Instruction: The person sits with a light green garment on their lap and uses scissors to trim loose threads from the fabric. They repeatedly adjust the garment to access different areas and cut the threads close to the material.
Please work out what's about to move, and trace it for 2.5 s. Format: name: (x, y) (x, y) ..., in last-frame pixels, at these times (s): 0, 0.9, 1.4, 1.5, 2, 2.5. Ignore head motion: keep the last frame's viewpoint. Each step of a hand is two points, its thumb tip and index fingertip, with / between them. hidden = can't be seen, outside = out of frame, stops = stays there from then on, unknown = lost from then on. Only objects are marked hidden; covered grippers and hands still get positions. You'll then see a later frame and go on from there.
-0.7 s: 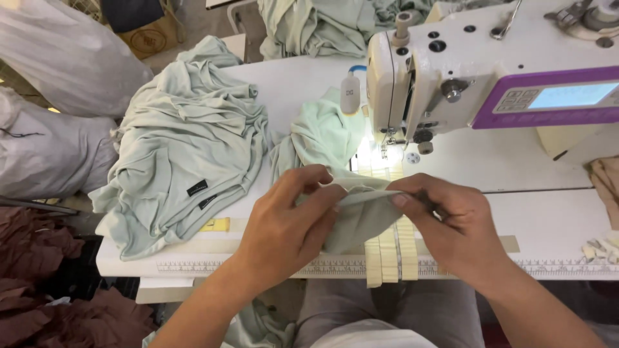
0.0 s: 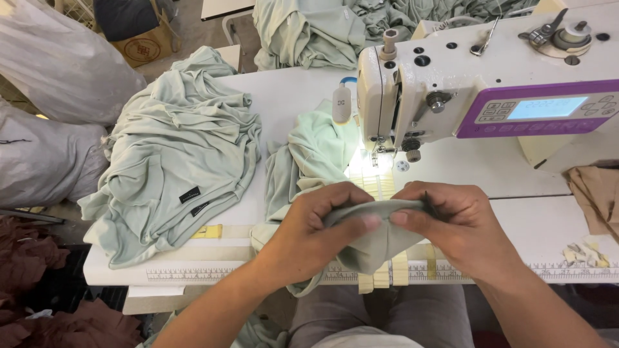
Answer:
small metal thread scissors: hidden (435, 220) (432, 255) (431, 255) (438, 260) (423, 251)
left hand: (374, 215)/(375, 220) (375, 236)/(384, 227) (374, 224)/(368, 235) (373, 229)/(366, 238) (368, 219)/(362, 230) (378, 228)/(379, 227)
right hand: (392, 216)/(390, 219) (396, 228)/(393, 225) (393, 229)/(393, 226) (393, 228)/(393, 226) (404, 235)/(402, 247) (399, 223)/(395, 230)

